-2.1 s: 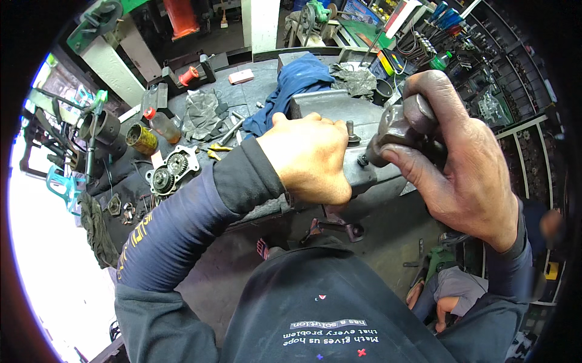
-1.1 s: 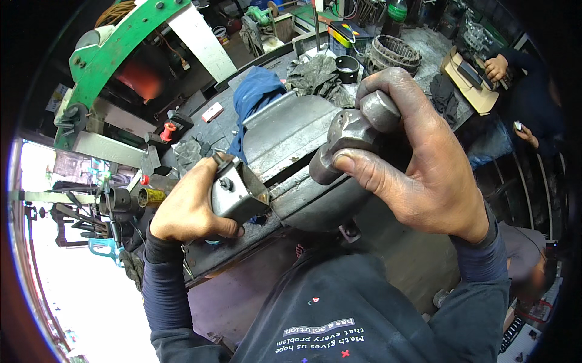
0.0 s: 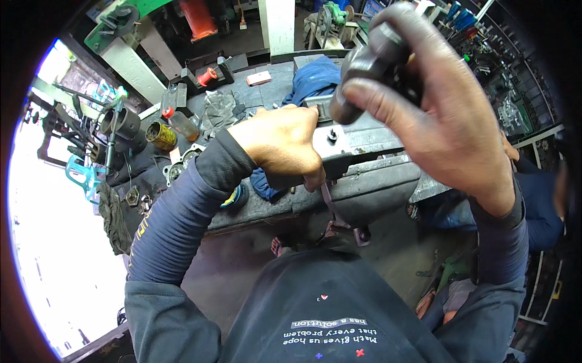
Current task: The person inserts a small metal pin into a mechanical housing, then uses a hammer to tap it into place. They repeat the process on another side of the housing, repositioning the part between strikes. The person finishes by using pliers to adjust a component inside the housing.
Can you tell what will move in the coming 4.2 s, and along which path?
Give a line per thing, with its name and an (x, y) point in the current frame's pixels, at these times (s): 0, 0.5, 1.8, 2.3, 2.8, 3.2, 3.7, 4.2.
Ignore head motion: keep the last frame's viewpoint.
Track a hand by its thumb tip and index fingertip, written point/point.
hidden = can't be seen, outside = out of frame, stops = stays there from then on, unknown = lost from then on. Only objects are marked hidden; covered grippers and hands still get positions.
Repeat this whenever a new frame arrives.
ball-peen hammer: (371, 69) (341, 85) (336, 57) (348, 54) (349, 54) (340, 86) (344, 87) (455, 131)
metal starter motor housing: (323, 152) (324, 155) (321, 151) (319, 150) (317, 151) (319, 153) (321, 151) (289, 165)
left hand: (304, 181)/(308, 133) (313, 181)/(305, 152) (306, 183)/(304, 147) (303, 183)/(306, 143) (302, 181)/(310, 135) (306, 184)/(305, 151) (306, 181)/(302, 147) (288, 201)/(284, 123)
right hand: (353, 97)/(354, 31) (333, 96)/(327, 23) (329, 94)/(335, 41) (335, 85)/(343, 29) (342, 89)/(349, 31) (325, 99)/(331, 38) (329, 100)/(342, 50) (462, 135)/(469, 102)

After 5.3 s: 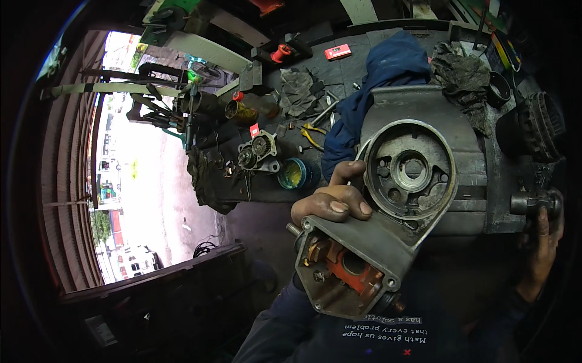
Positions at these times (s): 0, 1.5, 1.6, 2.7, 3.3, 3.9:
ball-peen hammer: (537, 203) (492, 254) (493, 254) (497, 251) (488, 246) (476, 246)
metal starter motor housing: (377, 222) (404, 189) (405, 188) (379, 211) (392, 211) (398, 198)
left hand: (383, 253)/(343, 188) (401, 226)/(436, 139) (403, 224)/(438, 134) (436, 221)/(445, 171) (436, 237)/(455, 223) (412, 228)/(396, 135)
right hand: (543, 208)/(547, 191) (503, 267)/(507, 235) (503, 269)/(505, 237) (510, 262)/(508, 229) (492, 260)/(489, 225) (487, 256)/(485, 223)

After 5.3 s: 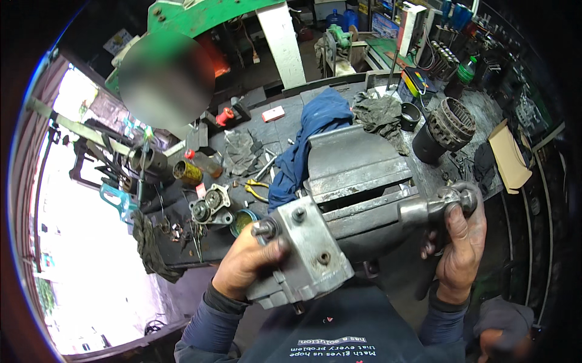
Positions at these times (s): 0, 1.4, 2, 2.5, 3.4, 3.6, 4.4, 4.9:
ball-peen hammer: (444, 203) (406, 174) (338, 171) (334, 153) (376, 155) (397, 144) (337, 150) (351, 164)
metal starter motor housing: (300, 254) (302, 234) (322, 235) (313, 228) (307, 209) (314, 208) (323, 213) (323, 213)
left hand: (284, 239)/(301, 219) (287, 211)/(297, 214) (307, 217)/(310, 213) (296, 206)/(309, 215) (325, 172)/(315, 179) (325, 173)/(311, 187) (334, 172)/(319, 176) (340, 177)/(322, 173)
right hand: (453, 203)/(451, 188) (392, 202)/(407, 149) (324, 201)/(340, 139) (330, 182)/(342, 116) (365, 180)/(385, 128) (381, 168)/(401, 116) (334, 173)/(336, 116) (347, 190)/(353, 129)

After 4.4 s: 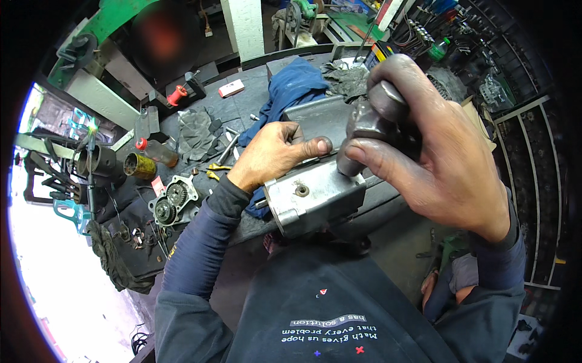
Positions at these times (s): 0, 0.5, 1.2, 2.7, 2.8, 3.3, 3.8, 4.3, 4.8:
ball-peen hammer: (371, 125) (388, 143) (401, 145) (418, 121) (395, 143) (428, 112) (411, 111) (366, 137) (465, 160)
metal starter motor housing: (315, 195) (318, 196) (325, 196) (326, 200) (325, 199) (325, 199) (322, 195) (319, 203) (310, 191)
left hand: (330, 148)/(302, 153) (341, 154)/(308, 149) (349, 153)/(316, 155) (344, 153)/(312, 144) (343, 153)/(311, 144) (340, 153)/(314, 141) (341, 157)/(304, 152) (338, 161)/(303, 154) (307, 124)/(298, 163)
right hand: (364, 152)/(372, 86) (379, 172)/(392, 103) (394, 170)/(409, 98) (395, 157)/(413, 75) (393, 160)/(410, 75) (409, 149)/(434, 61) (403, 142)/(424, 69) (365, 165)/(366, 94) (469, 155)/(467, 138)

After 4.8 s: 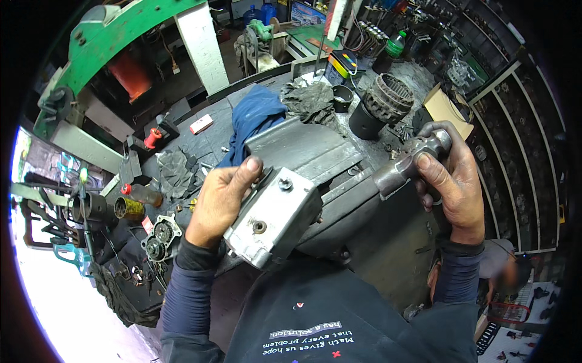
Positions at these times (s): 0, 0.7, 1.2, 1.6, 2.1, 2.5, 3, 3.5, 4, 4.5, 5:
ball-peen hammer: (416, 158) (434, 147) (415, 142) (396, 140) (374, 158) (372, 158) (367, 159) (367, 159) (365, 161) (363, 162) (362, 165)
metal starter motor housing: (271, 216) (330, 186) (284, 238) (303, 225) (312, 222) (310, 224) (308, 224) (310, 223) (307, 224) stops
left hand: (255, 157)/(259, 191) (325, 142)/(296, 164) (254, 210)/(249, 216) (286, 206)/(260, 207) (308, 197)/(262, 204) (303, 200)/(260, 204) (305, 205)/(260, 204) (304, 203)/(259, 209) (293, 212)/(260, 205) (300, 204)/(257, 210) (300, 206)/(258, 209)
right hand: (416, 153)/(419, 133) (436, 148)/(431, 135) (416, 146)/(409, 127) (398, 166)/(392, 119) (362, 180)/(378, 135) (362, 174)/(379, 126) (368, 171)/(385, 122) (362, 170)/(376, 124) (363, 177)/(374, 132) (359, 173)/(374, 131) (355, 182)/(374, 134)

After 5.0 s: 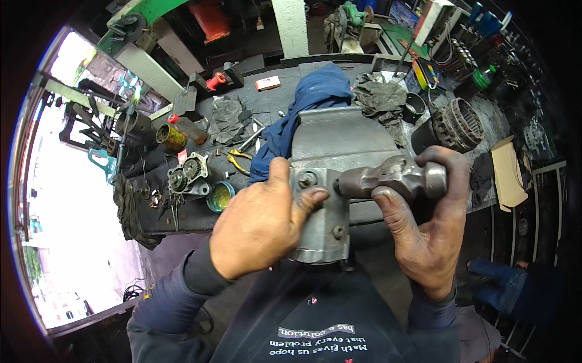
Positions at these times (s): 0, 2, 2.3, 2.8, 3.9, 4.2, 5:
ball-peen hammer: (397, 178) (468, 172) (433, 171) hidden hidden hidden hidden
metal starter motor housing: (318, 214) (293, 213) (243, 221) (244, 260) (203, 236) (223, 245) (329, 188)
left hand: (320, 194)/(280, 179) (275, 189)/(261, 172) (194, 206)/(222, 191) (248, 283)/(207, 240) (175, 276)/(143, 208) (213, 270)/(245, 174) (352, 199)/(305, 145)
right hand: (383, 192)/(423, 150) (442, 179)/(467, 156) (428, 181)/(440, 158) (380, 156)/(382, 143) (216, 258)/(221, 197) (251, 260)/(235, 190) (369, 258)/(408, 169)

